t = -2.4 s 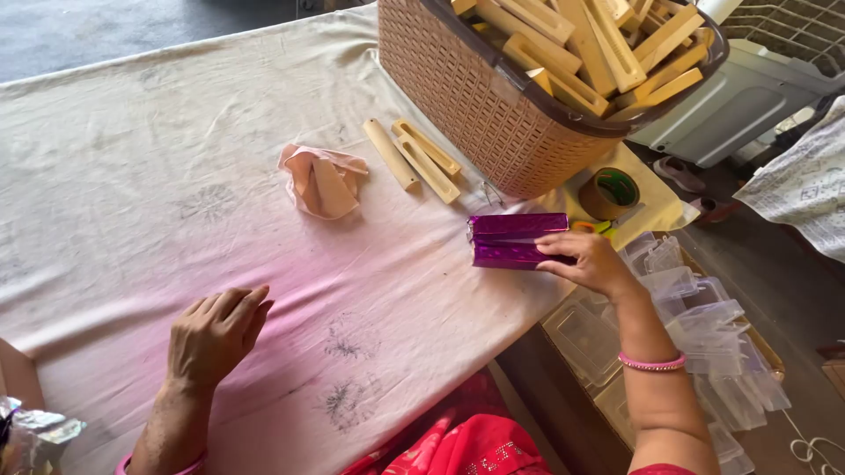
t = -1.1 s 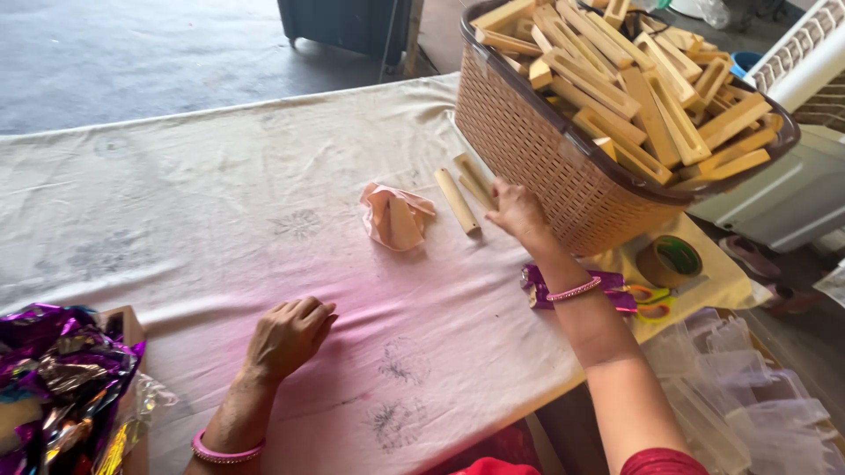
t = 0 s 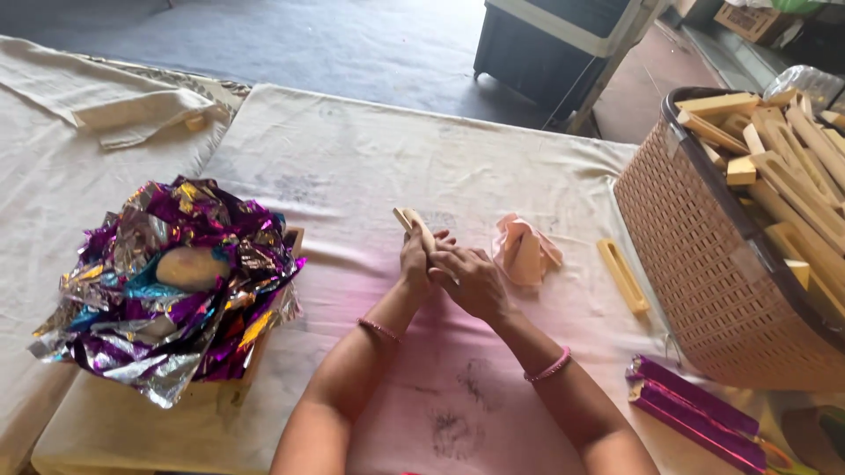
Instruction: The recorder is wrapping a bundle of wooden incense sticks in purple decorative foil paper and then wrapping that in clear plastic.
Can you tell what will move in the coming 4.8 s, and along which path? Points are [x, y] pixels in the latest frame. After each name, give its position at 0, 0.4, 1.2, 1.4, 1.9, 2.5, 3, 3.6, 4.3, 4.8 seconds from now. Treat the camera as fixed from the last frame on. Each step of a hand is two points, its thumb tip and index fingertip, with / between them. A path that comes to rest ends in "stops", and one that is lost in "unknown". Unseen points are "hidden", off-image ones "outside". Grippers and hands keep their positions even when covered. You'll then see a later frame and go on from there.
pale pink wiping cloth: [526, 248] [518, 238] [492, 241] [471, 247] [491, 241] [502, 245] [487, 236] [500, 249] [514, 239] [481, 220]
slotted wooden stick: [412, 230] [450, 241] [456, 240] [473, 234] [475, 238] [481, 237] [479, 237] [479, 255] [487, 254] [457, 244]
slotted wooden stick: [430, 243] [455, 276] [477, 290] stops
left hand: [414, 224]/[421, 222] [452, 244]/[449, 235] [448, 233]/[461, 221] [427, 227]/[464, 230] [438, 233]/[474, 228] [459, 245]/[482, 236] [467, 254]/[467, 237] [449, 235]/[468, 255] [477, 259]/[487, 266] [447, 232]/[461, 239]
right hand: [447, 260]/[442, 247] [491, 247]/[494, 240] [483, 262]/[483, 253] [450, 287]/[445, 274] [452, 281]/[456, 274] [468, 259]/[470, 262] [475, 250]/[470, 237] [477, 255]/[475, 247] [519, 234]/[525, 210] [479, 225]/[481, 203]

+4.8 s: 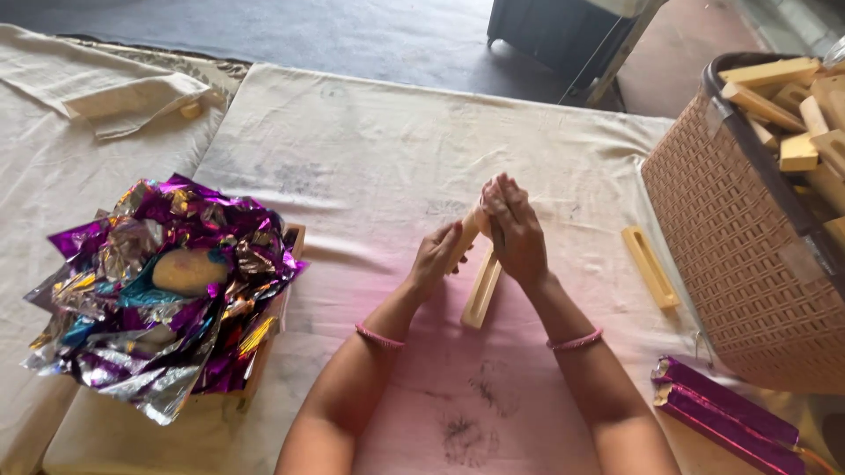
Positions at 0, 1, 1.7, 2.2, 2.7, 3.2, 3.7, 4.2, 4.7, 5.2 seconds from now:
pale pink wiping cloth: [490, 211] [508, 225] [464, 261] [489, 236] [492, 234] [503, 233] [496, 240] [486, 238] [451, 248] [473, 230]
slotted wooden stick: [465, 237] [475, 231] [464, 228] [472, 243] [463, 243] [464, 256] [459, 261] [464, 267] [455, 220] [465, 244]
left hand: [453, 225]/[469, 231] [473, 261]/[476, 232] [446, 233]/[463, 223] [459, 239]/[473, 233] [454, 237]/[469, 229] [434, 237]/[472, 228] [429, 230]/[474, 249] [440, 238]/[475, 259] [440, 235]/[445, 210] [459, 241]/[476, 249]
right hand: [487, 218]/[488, 195] [512, 221]/[515, 195] [458, 269]/[454, 267] [482, 250]/[478, 248] [489, 235]/[488, 213] [478, 238]/[496, 199] [473, 239]/[483, 208] [471, 241]/[470, 211] [464, 259]/[454, 243] [464, 252]/[469, 224]

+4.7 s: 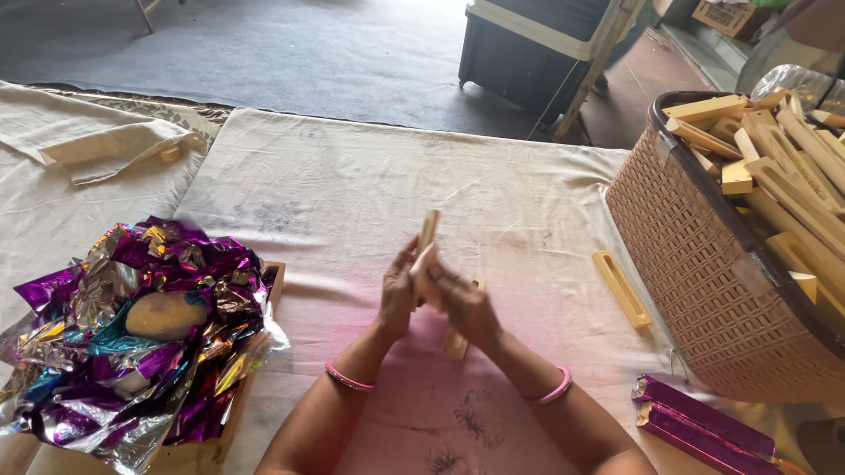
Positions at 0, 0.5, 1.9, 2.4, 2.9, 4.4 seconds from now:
pale pink wiping cloth: [426, 274] [446, 257] [440, 277] [439, 276] [454, 253] [424, 294]
slotted wooden stick: [426, 248] [437, 271] [459, 257] [405, 276] stops
slotted wooden stick: [463, 319] [463, 319] hidden [439, 299] [430, 285] [409, 269]
left hand: [415, 263]/[419, 238] [434, 268]/[451, 275] [431, 271]/[425, 259] [454, 312]/[433, 250] [428, 263]/[447, 261] [407, 257]/[415, 236]
right hand: [440, 285]/[429, 270] [438, 278]/[441, 251] [440, 294]/[436, 280] [443, 292]/[447, 275] [452, 264]/[451, 253] [413, 310]/[413, 299]

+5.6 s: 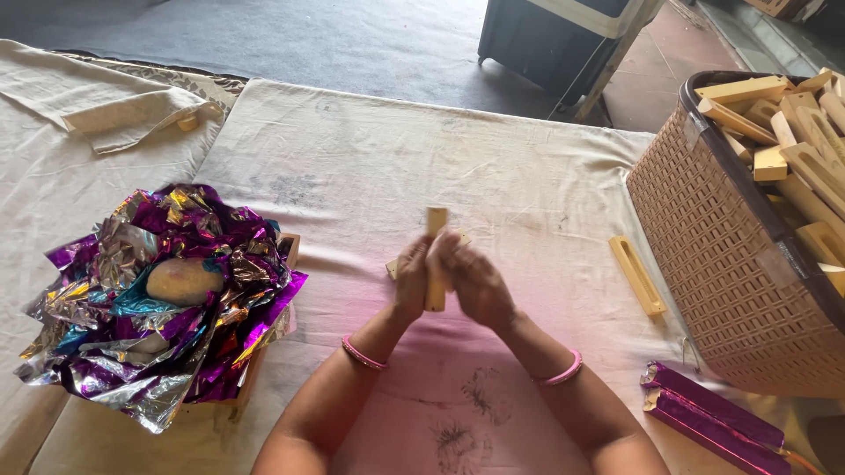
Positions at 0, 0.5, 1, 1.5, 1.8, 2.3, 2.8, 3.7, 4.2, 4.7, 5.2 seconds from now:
pale pink wiping cloth: [449, 255] [488, 238] [481, 239] [454, 241] [424, 266] [493, 255] [426, 282] [473, 242] [472, 235] [438, 293] [470, 247]
slotted wooden stick: [425, 256] [425, 256] [435, 258] [436, 269] [427, 253] [465, 260] [396, 248] [421, 238] [445, 254] [427, 233] [445, 279]
slotted wooden stick: [436, 259] [434, 257] [434, 250] [430, 263] [421, 251] [464, 255] [389, 248] [412, 237] [450, 251] [428, 232] [449, 275]
left hand: [431, 245]/[450, 237] [446, 253]/[441, 228] [446, 263]/[428, 263] [448, 257]/[433, 254] [404, 230]/[429, 233] [464, 285]/[466, 232] [387, 226]/[387, 210] [415, 234]/[394, 200] [452, 268]/[452, 232] [430, 246]/[429, 220] [452, 259]/[462, 242]
right hand: [454, 268]/[443, 252] [495, 237]/[489, 221] [492, 244]/[480, 231] [457, 262]/[452, 235] [431, 292]/[420, 272] [492, 239]/[482, 224] [439, 284]/[424, 272] [479, 252]/[479, 225] [460, 269]/[462, 241] [439, 273]/[439, 246] [459, 256]/[487, 218]

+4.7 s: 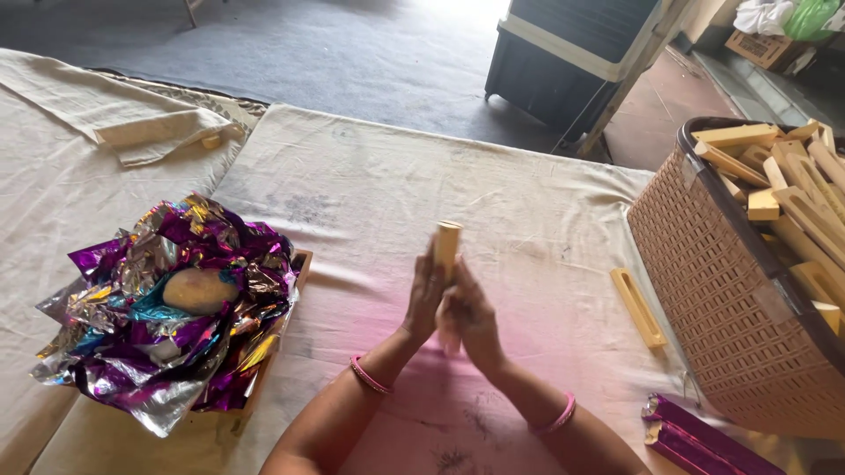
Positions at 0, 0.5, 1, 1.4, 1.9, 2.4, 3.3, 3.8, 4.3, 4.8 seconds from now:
pale pink wiping cloth: [452, 317] [485, 273] [495, 278] [499, 291] [432, 284] [467, 260] [473, 280] [508, 256] [480, 266] [443, 272]
slotted wooden stick: [450, 257] [467, 302] [456, 332] [467, 318] [426, 273] [449, 301] [449, 294] [452, 295] [450, 313] [461, 279]
slotted wooden stick: [444, 256] [462, 300] [458, 321] [473, 303] [430, 268] [446, 304] [448, 289] [450, 289] [450, 307] [454, 280]
left hand: [445, 270]/[445, 245] [467, 283]/[476, 267] [470, 297]/[476, 279] [474, 318]/[470, 293] [422, 261]/[429, 247] [455, 272]/[464, 255] [450, 272]/[455, 254] [453, 277]/[461, 266] [452, 275]/[472, 275] [435, 264]/[452, 255]
right hand: [453, 297]/[453, 270] [474, 281]/[502, 245] [479, 277]/[492, 253] [507, 265]/[502, 271] [425, 322]/[418, 288] [453, 298]/[458, 261] [477, 279]/[479, 270] [502, 276]/[515, 245] [466, 294]/[466, 270] [438, 332]/[427, 280]

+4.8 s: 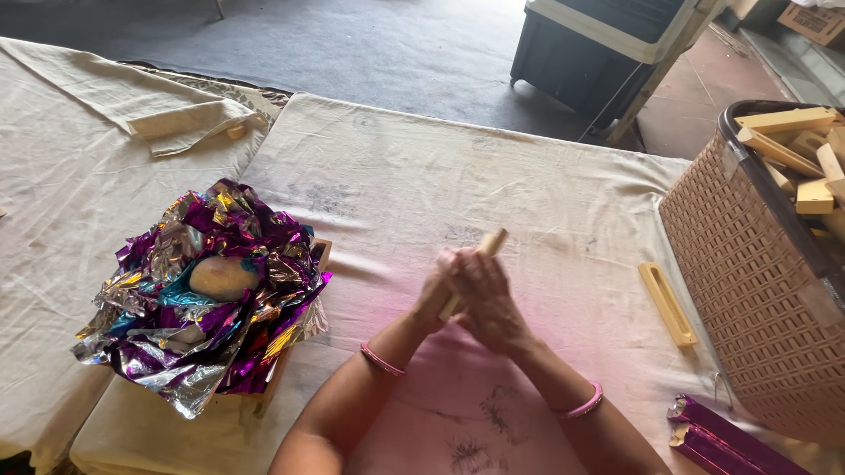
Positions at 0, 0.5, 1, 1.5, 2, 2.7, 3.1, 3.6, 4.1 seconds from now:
pale pink wiping cloth: [458, 265] [505, 248] [457, 281] [498, 277] [479, 300] [488, 257] [498, 259] [476, 282] [480, 291]
slotted wooden stick: [473, 276] [498, 276] [497, 287] [497, 287] [497, 287] [479, 266] [478, 267] [465, 268] [493, 254]
slotted wooden stick: [470, 273] [487, 274] [470, 263] [482, 270] [478, 261] [452, 260] [445, 265] [466, 260] [466, 260]
left hand: [451, 257]/[469, 247] [497, 304]/[494, 272] [455, 252]/[469, 236] [470, 259]/[482, 245] [464, 254]/[475, 240] [465, 262]/[461, 247] [482, 277]/[477, 244] [453, 248]/[459, 231] [476, 259]/[482, 253]
right hand: [452, 325]/[442, 274] [516, 259]/[512, 247] [464, 307]/[461, 287] [480, 290]/[479, 281] [469, 295]/[467, 282] [490, 289]/[485, 263] [489, 287]/[496, 264] [472, 306]/[465, 275] [486, 291]/[485, 262]

